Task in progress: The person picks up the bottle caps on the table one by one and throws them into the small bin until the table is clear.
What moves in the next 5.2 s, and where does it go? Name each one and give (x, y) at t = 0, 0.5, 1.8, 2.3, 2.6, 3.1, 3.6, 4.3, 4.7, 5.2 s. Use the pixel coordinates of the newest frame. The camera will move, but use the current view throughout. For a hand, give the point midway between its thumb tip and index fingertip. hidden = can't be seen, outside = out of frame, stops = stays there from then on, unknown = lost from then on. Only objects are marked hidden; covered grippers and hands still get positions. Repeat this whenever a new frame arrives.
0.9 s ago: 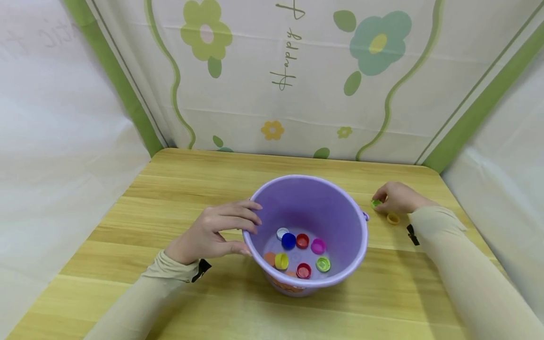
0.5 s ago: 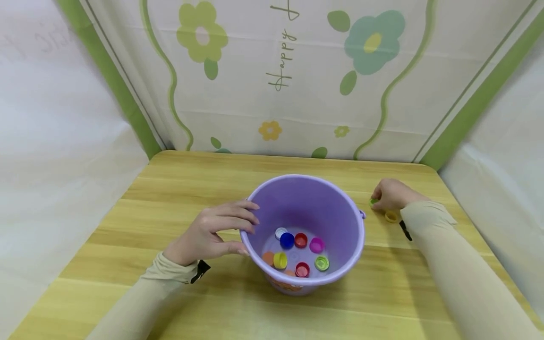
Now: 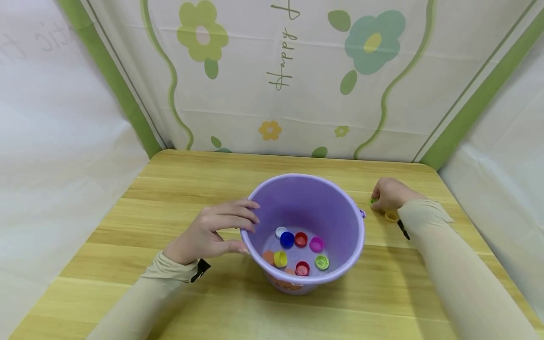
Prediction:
green bottle cap: (374, 201) (373, 201) (338, 164) (308, 185) (297, 192) (291, 195) (287, 216) (302, 250) stops
right hand: (374, 204) (374, 204) (335, 170) (303, 193) (294, 201) (287, 206) (286, 207) (300, 192) (337, 180) (381, 195)

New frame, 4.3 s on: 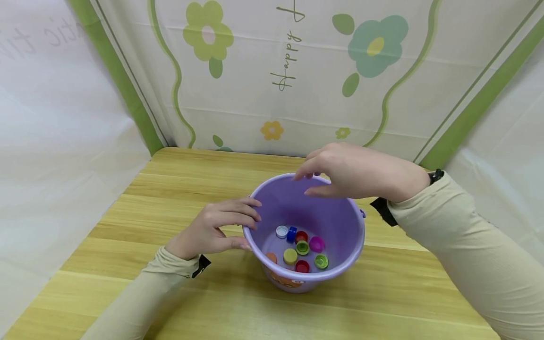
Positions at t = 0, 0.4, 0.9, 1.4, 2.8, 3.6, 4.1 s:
golden-orange bottle cap: (390, 217) (390, 217) (390, 217) (389, 216) hidden (387, 210) (379, 167)
right hand: (304, 190) (340, 179) (381, 196) (387, 219) (389, 219) (387, 212) (373, 173)

